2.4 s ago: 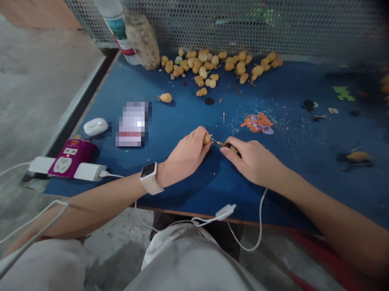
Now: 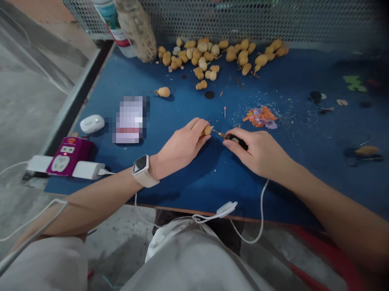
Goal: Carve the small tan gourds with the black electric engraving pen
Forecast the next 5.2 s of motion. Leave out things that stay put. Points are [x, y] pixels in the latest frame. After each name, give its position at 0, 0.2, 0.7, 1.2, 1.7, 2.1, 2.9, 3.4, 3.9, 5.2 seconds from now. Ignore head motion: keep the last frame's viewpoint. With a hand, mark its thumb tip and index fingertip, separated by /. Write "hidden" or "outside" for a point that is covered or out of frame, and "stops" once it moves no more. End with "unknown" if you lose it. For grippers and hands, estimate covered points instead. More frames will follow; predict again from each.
black electric engraving pen: [236, 141] [237, 141] [237, 141] [236, 141] [237, 139] [247, 127] [262, 123] [257, 134] [258, 139] [259, 141]
small tan gourd: [207, 130] [207, 130] [207, 129] [207, 130] [206, 127] [199, 124] [204, 128] [205, 130] [207, 132] [208, 133]
left hand: [204, 134]/[208, 133] [205, 134]/[208, 133] [203, 134]/[207, 131] [204, 134]/[207, 132] [203, 133]/[205, 132] [202, 129]/[199, 127] [207, 134]/[203, 135] [208, 136]/[204, 137] [208, 138]/[203, 140] [208, 139]/[204, 140]
right hand: [224, 140]/[222, 142] [224, 141]/[222, 139] [224, 140]/[223, 139] [224, 141]/[223, 137] [227, 139]/[224, 137] [244, 120]/[237, 117] [251, 120]/[241, 114] [237, 133]/[230, 125] [226, 135]/[227, 131] [228, 136]/[228, 132]

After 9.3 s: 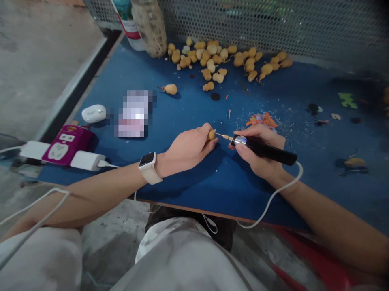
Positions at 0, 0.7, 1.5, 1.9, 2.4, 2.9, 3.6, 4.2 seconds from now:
black electric engraving pen: [262, 148] [264, 147] [261, 150] [268, 146] [269, 143] [277, 136] [267, 143] [267, 142]
left hand: [211, 140]/[206, 141] [213, 140]/[208, 141] [212, 140]/[207, 142] [214, 139]/[208, 141] [222, 142]/[210, 145] [222, 141]/[213, 146] [219, 139]/[209, 142] [222, 139]/[207, 143]
right hand: [229, 145]/[232, 138] [235, 140]/[234, 136] [231, 145]/[232, 139] [238, 139]/[237, 136] [240, 140]/[237, 133] [267, 125]/[251, 127] [244, 134]/[233, 133] [244, 131]/[235, 132]

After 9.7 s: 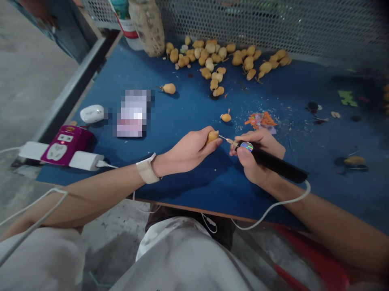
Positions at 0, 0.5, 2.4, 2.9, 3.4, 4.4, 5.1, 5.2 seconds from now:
black electric engraving pen: hidden hidden hidden [286, 153] [279, 138] [270, 136] [268, 140] [269, 141]
left hand: [221, 140]/[209, 145] [221, 141]/[210, 145] [222, 142]/[210, 146] [223, 141]/[210, 146] [221, 140]/[208, 144] [220, 135]/[212, 138] [221, 141]/[213, 141] [220, 140]/[213, 141]

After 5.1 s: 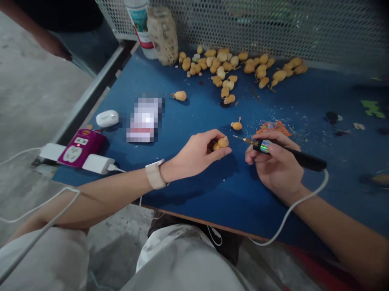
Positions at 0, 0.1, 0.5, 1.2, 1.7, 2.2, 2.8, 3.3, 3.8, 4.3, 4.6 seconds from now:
black electric engraving pen: [286, 154] [288, 155] [296, 149] [294, 148] [307, 148] [366, 145] [288, 161] [285, 160] [282, 160] [290, 163] [292, 163]
small tan gourd: [221, 144] [222, 144] [217, 125] [219, 133] [221, 139] [222, 138] [224, 139] [224, 141] stops
left hand: [232, 150]/[223, 149] [231, 150]/[223, 150] [233, 123]/[220, 132] [235, 136]/[229, 134] [232, 144]/[234, 138] [232, 145]/[234, 136] [233, 145]/[227, 147] [233, 147]/[226, 150] [230, 147]/[222, 153] stops
right hand: [264, 144]/[255, 139] [264, 145]/[255, 141] [283, 133]/[268, 134] [295, 131]/[266, 137] [322, 126]/[282, 131] [298, 132]/[273, 128] [258, 150]/[253, 141] [253, 147]/[251, 143] [250, 146]/[248, 144] [256, 148]/[253, 145] [258, 148]/[254, 146]

